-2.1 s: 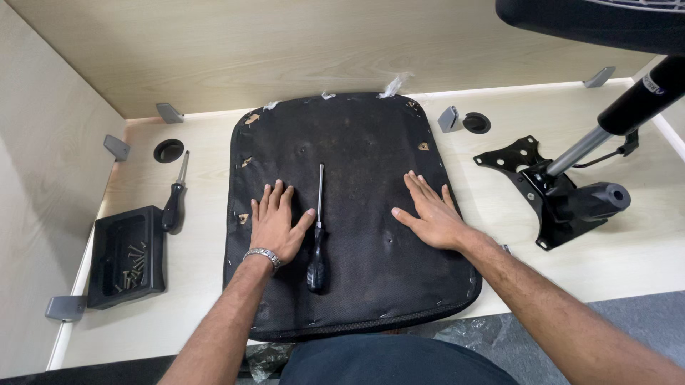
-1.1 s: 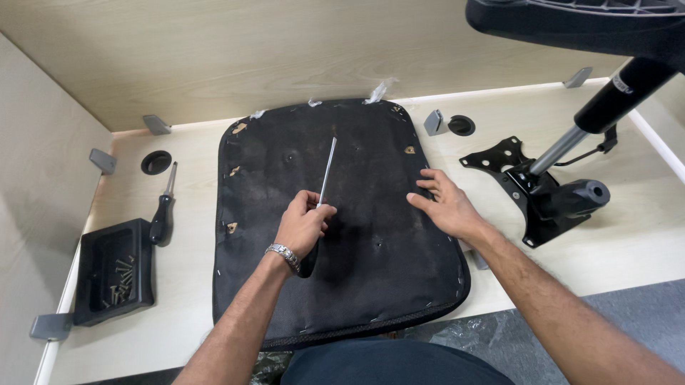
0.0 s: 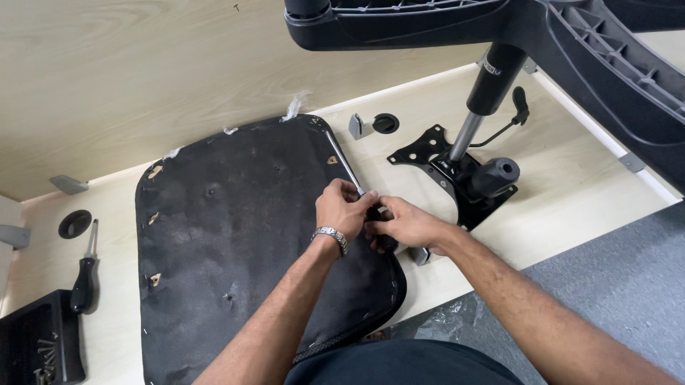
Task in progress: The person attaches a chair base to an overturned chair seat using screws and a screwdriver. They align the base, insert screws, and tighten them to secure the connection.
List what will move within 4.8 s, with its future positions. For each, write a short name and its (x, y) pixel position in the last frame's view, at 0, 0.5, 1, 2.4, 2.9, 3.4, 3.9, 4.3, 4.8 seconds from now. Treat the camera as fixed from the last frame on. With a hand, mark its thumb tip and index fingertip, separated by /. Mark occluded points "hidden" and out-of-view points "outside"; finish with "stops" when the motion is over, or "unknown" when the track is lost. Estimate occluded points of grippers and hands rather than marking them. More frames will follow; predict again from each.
long black-handled screwdriver: (365, 200) (404, 189) (400, 204) (410, 196) stops
chair base with gas lift and mounting plate: (487, 96) (487, 96) (487, 96) (513, 100) (515, 84) (479, 63) (360, 90) (321, 96) (307, 116)
left hand: (374, 192)/(356, 194) (336, 218)/(324, 192) (339, 219)/(329, 190) (424, 133)/(419, 127) (423, 146)/(419, 145) (403, 176)/(390, 157) (315, 209)/(299, 189) (287, 225)/(272, 211) (283, 231)/(262, 221)
right hand: (369, 226)/(365, 213) (402, 202)/(412, 195) (397, 225)/(414, 215) (470, 107)/(483, 115) (469, 94)/(480, 107) (433, 71)/(443, 92) (327, 102)/(336, 122) (295, 112)/(307, 136) (285, 124)/(299, 142)

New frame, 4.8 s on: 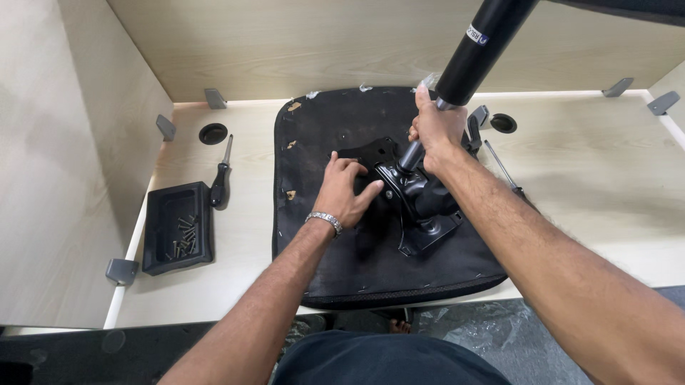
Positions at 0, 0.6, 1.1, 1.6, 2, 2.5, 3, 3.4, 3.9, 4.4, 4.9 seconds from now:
chair base with gas lift and mounting plate: (460, 77) (447, 75) (399, 92) (383, 80) (388, 68) (383, 71) (391, 76) (396, 75) (396, 75) (391, 75) (389, 75)
left hand: (383, 182)/(365, 169) (392, 228)/(384, 228) (352, 217)/(353, 203) (344, 205)/(338, 197) (348, 211)/(344, 205) (347, 206)/(346, 199) (346, 199)/(339, 201) (347, 202)/(341, 204) stops
right hand: (420, 86)/(425, 106) (396, 85)/(407, 108) (359, 85)/(371, 119) (374, 130)/(391, 119) (421, 191)/(419, 186) (422, 195)/(420, 192) (422, 201)/(418, 193) stops

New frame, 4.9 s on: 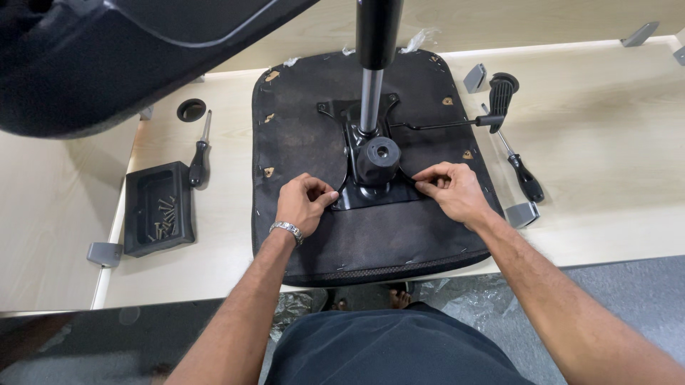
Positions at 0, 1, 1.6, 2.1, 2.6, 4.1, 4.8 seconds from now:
left hand: (334, 195)/(329, 196) (337, 213)/(327, 194) (335, 213)/(325, 195) (333, 210)/(324, 194) (334, 215)/(322, 198) stops
right hand: (418, 187)/(414, 179) (414, 207)/(415, 182) (410, 202)/(412, 183) (409, 201)/(410, 182) (410, 204)/(415, 181) stops

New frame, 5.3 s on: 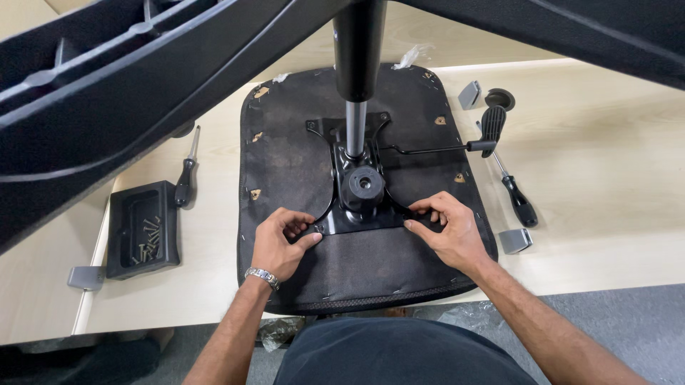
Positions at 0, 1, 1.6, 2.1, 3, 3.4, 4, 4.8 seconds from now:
chair base with gas lift and mounting plate: (358, 73) (367, 75) (350, 83) (356, 78) (386, 63) (380, 64) (376, 66) (372, 67)
black plastic tray of screws: (143, 229) (143, 229) (143, 229) (143, 229) (158, 224) (152, 214) (264, 172) (270, 170)
left hand: (320, 237)/(312, 221) (269, 196)/(243, 162) (137, 115)/(142, 36) (74, 65)/(154, 81) (201, 249)/(181, 247) (208, 242)/(187, 238) (309, 215)/(289, 209) (284, 193)/(280, 189)
right hand: (407, 226)/(410, 210) (392, 217)/(400, 195) (373, 224)/(379, 188) (368, 221)/(379, 183) (367, 214)/(390, 175) (366, 215)/(385, 177) (363, 220)/(384, 174) (371, 215)/(389, 185)

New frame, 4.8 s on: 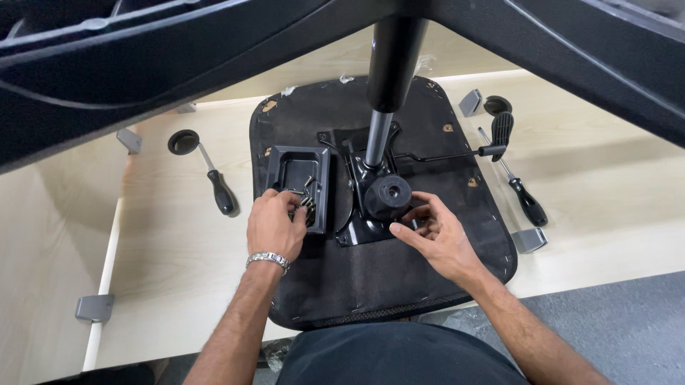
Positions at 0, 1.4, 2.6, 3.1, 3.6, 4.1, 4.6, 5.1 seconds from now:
small metal screw: hidden hidden (385, 188) (408, 193) (417, 217) (429, 225) (426, 229) (424, 231)
left hand: (302, 209)/(298, 205) (303, 213)/(299, 212) (378, 183)/(385, 185) (381, 219)/(368, 186) (375, 236)/(375, 183) (344, 243)/(338, 230) (328, 247)/(313, 247) (328, 244)/(316, 246)
right hand: (394, 228)/(407, 197) (389, 231)/(402, 194) (390, 195)/(384, 182) (411, 196)/(409, 191) (423, 218)/(418, 221) (434, 219)/(433, 222) (434, 229)/(433, 228) (429, 234)/(430, 230)

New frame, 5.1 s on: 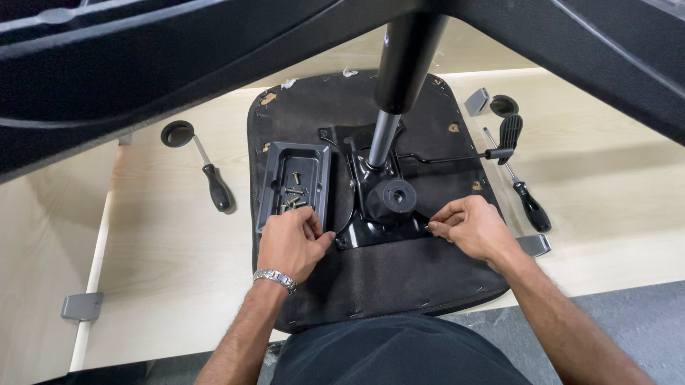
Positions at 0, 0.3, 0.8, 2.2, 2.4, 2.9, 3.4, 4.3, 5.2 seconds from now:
black plastic tray of screws: (294, 188) (294, 188) (294, 188) (294, 188) (294, 188) (294, 188) (294, 188) (293, 190) (254, 186)
small metal screw: hidden hidden hidden hidden (328, 202) (336, 238) stops
left hand: (330, 237)/(317, 239) (332, 234)/(318, 236) (327, 231)/(311, 231) (297, 190)/(289, 192) (324, 205)/(321, 208) (333, 237)/(334, 238) (341, 244)/(341, 245) (328, 223)/(318, 225) (263, 238)/(271, 228)

